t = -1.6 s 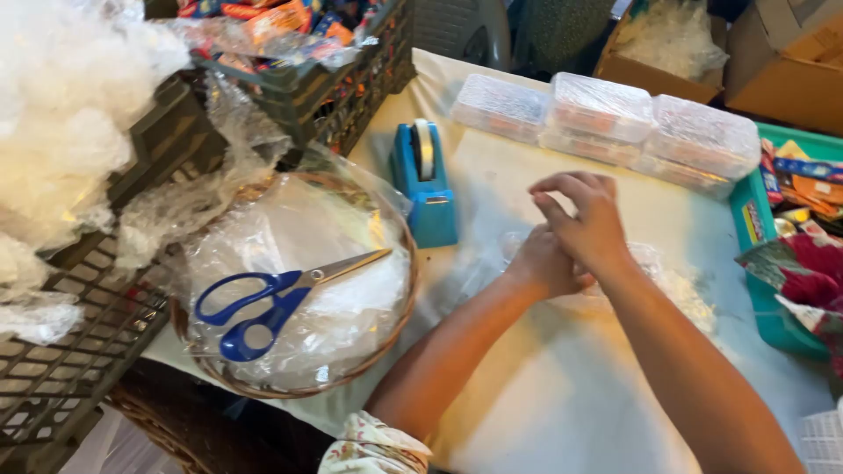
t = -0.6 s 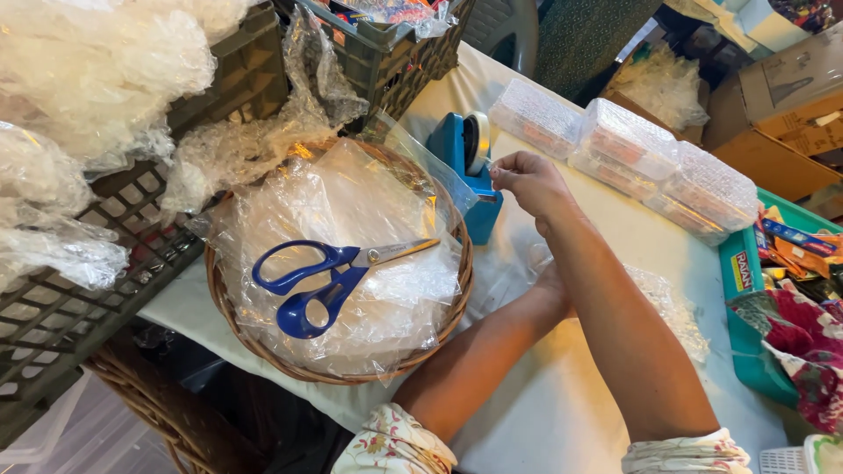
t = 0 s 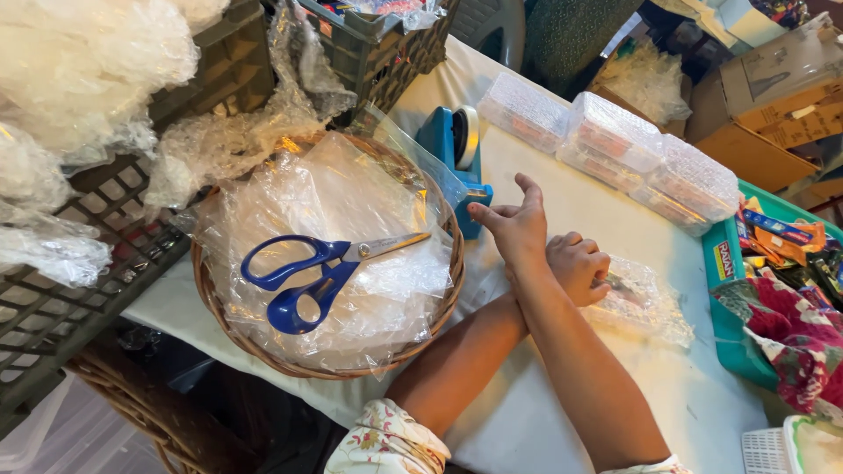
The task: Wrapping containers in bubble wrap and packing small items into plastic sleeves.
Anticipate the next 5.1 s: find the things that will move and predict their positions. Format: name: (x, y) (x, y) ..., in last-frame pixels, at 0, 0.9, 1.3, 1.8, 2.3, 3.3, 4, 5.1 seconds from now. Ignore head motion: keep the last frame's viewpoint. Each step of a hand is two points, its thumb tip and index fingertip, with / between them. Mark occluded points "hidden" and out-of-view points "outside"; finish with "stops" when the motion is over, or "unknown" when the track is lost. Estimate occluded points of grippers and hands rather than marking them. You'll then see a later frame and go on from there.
bubble-wrapped plastic container: (619, 290) (612, 294) (603, 295) (599, 292) (594, 288) (622, 293) (616, 292) (641, 283)
left hand: (603, 289)/(596, 279) (599, 284)/(622, 247) (590, 271)/(617, 224) (580, 268)/(616, 219) (578, 271)/(608, 214) (577, 259)/(621, 221) (590, 248)/(585, 236) (577, 326)/(583, 326)
right hand: (472, 208)/(519, 175) (640, 286)/(679, 255) (603, 295)/(644, 257) (591, 291)/(638, 241) (579, 279)/(649, 230) (645, 324)/(655, 306) (657, 318)/(665, 323) (616, 370)/(618, 334)

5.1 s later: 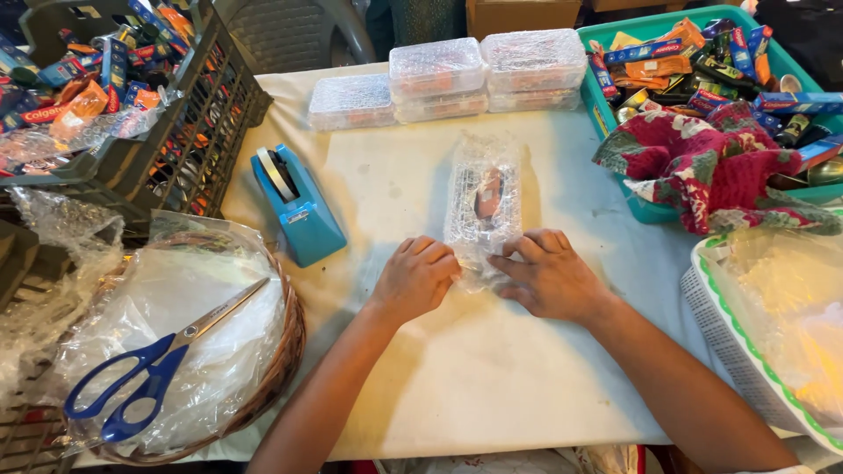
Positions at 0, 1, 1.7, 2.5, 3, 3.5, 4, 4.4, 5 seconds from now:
bubble-wrapped plastic container: (485, 207) (524, 260) (536, 267) (530, 256) (529, 264) (522, 267) (520, 267) (520, 260) (476, 212)
left hand: (450, 276)/(452, 274) (509, 253)/(498, 244) (522, 247)/(515, 245) (519, 253)/(515, 245) (523, 259)/(508, 255) (537, 286)/(489, 256) (512, 311)/(519, 246) (509, 288)/(517, 234) (507, 256)/(502, 260)
right hand: (508, 293)/(491, 262) (533, 277)/(547, 268) (552, 247)/(566, 236) (527, 262)/(552, 225) (535, 241)/(546, 234) (527, 239)/(553, 229) (520, 229)/(522, 220) (521, 222)/(522, 215) (508, 245)/(510, 210)

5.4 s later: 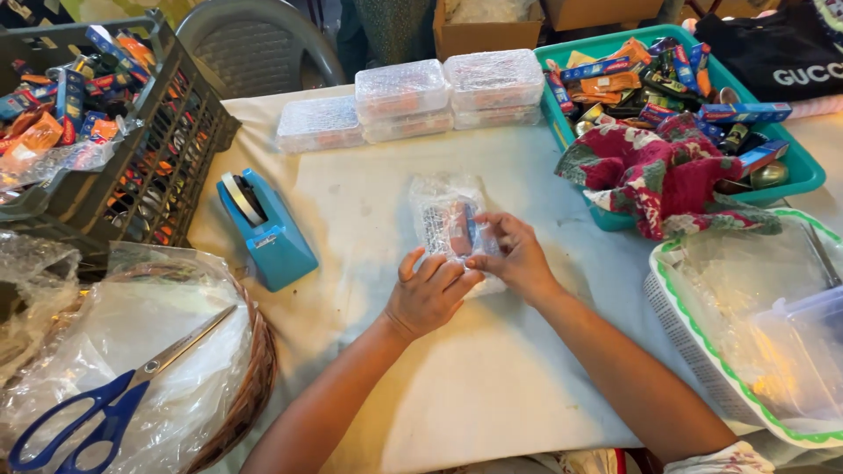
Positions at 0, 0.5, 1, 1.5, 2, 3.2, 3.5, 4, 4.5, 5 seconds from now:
bubble-wrapped plastic container: (457, 232) (461, 234) (456, 232) (455, 232) (449, 240) (454, 231) (451, 236) (438, 249) stops
left hand: (466, 278)/(476, 276) (471, 292)/(479, 278) (472, 292)/(478, 279) (474, 291)/(472, 274) (476, 299)/(468, 278) (481, 293)/(481, 261) (475, 289)/(475, 261) (457, 299)/(453, 291) (465, 295)/(461, 277) (462, 299)/(458, 278)
right hand: (468, 265)/(474, 225) (502, 226)/(503, 210) (489, 261)/(492, 250) (483, 258)/(494, 241) (489, 211)/(486, 213) (266, 228)/(272, 221) (275, 234)/(296, 193) (280, 256)/(302, 217) (281, 255)/(301, 220) (304, 289)/(309, 246)

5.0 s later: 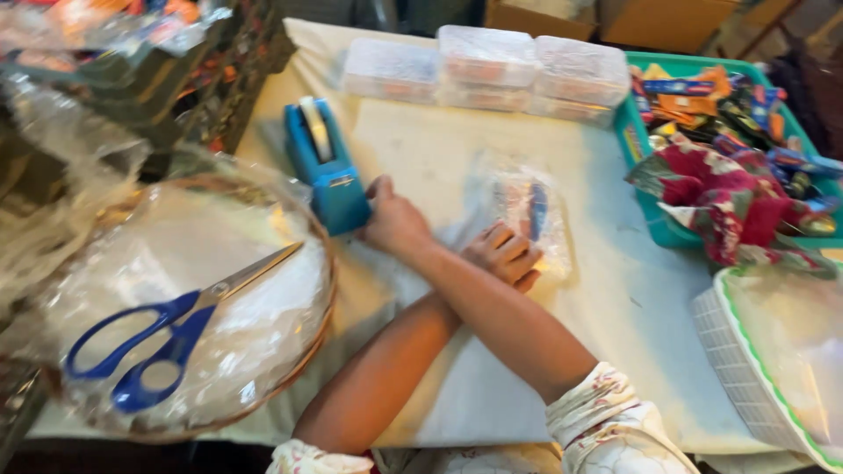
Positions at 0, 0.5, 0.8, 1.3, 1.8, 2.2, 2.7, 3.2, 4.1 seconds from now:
bubble-wrapped plastic container: (526, 217) (523, 210) (523, 209) (522, 206) (520, 208) (511, 216) (524, 209) (517, 263) (514, 235)
left hand: (535, 275)/(538, 254) (533, 271)/(535, 252) (537, 271)/(538, 251) (537, 269)/(536, 252) (535, 270)/(537, 251) (507, 229)/(476, 174) (482, 229)/(444, 181) (507, 238)/(494, 186) (480, 226)/(493, 207)
right hand: (359, 234)/(376, 191) (541, 218)/(561, 182) (548, 236)/(563, 204) (539, 243)/(540, 190) (522, 228)/(564, 171) (564, 192)/(545, 213) (561, 205)/(559, 185) (578, 232)/(542, 196) (584, 211)/(589, 183)

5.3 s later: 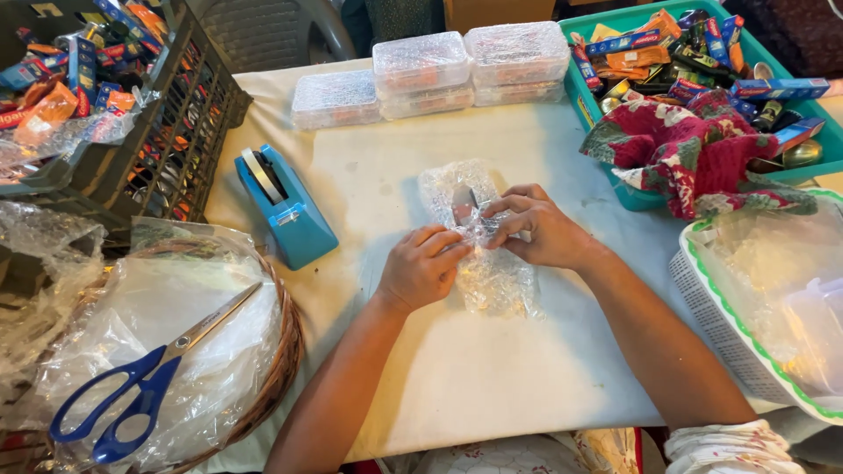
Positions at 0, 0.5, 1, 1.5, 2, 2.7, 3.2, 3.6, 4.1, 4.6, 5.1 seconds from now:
bubble-wrapped plastic container: (474, 230) (470, 224) (468, 215) (466, 219) (466, 230) (463, 227) (463, 227) (463, 228) (475, 218) (488, 222) (491, 226)
left hand: (453, 260)/(468, 248) (470, 297)/(476, 289) (455, 263)/(457, 257) (442, 238)/(442, 237) (454, 273)/(424, 260) (476, 283)/(459, 271) (464, 265)/(454, 254) (463, 265)/(423, 238) (473, 264)/(433, 218) (485, 268)/(449, 221) (488, 268)/(452, 226)
right hand: (503, 253)/(490, 248) (501, 260)/(489, 244) (498, 267)/(484, 244) (493, 298)/(483, 242) (490, 263)/(493, 256) (490, 262)/(493, 255) (486, 251)/(488, 240) (483, 246)/(528, 189) (494, 251)/(527, 188) (510, 229)/(508, 205) (564, 202)/(514, 207)

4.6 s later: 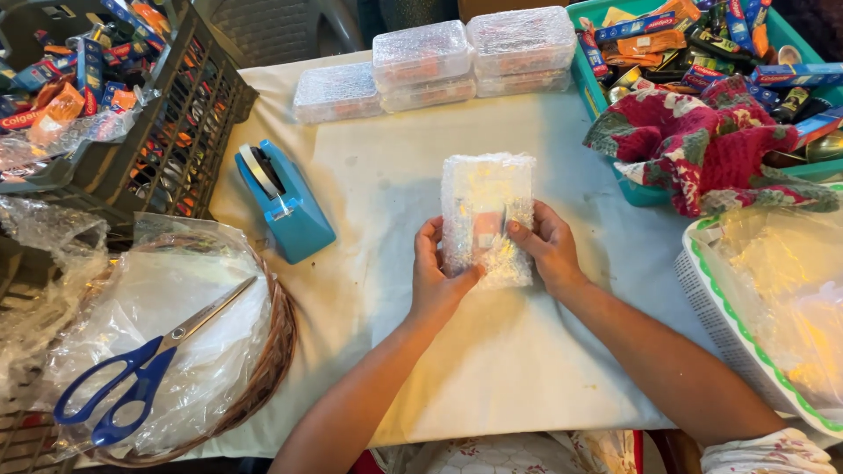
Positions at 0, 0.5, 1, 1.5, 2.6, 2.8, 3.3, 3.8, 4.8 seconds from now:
bubble-wrapped plastic container: (487, 220) (490, 224) (492, 223) (485, 232) (470, 221) (473, 211) (447, 213) (467, 284) (475, 185)
left hand: (482, 267)/(447, 219) (485, 267)/(450, 224) (481, 264)/(444, 218) (492, 276)/(465, 240) (415, 233)/(438, 205) (419, 246)/(381, 192) (424, 235)/(428, 218) (438, 261)/(455, 268) (457, 211)/(464, 206)
right hand: (509, 227)/(510, 202) (566, 199)/(517, 203) (531, 211)/(516, 197) (533, 223)/(514, 195) (523, 210)/(506, 204) (529, 207)/(517, 195) (497, 272)/(496, 221) (527, 212)/(495, 218) (541, 198)/(538, 177)

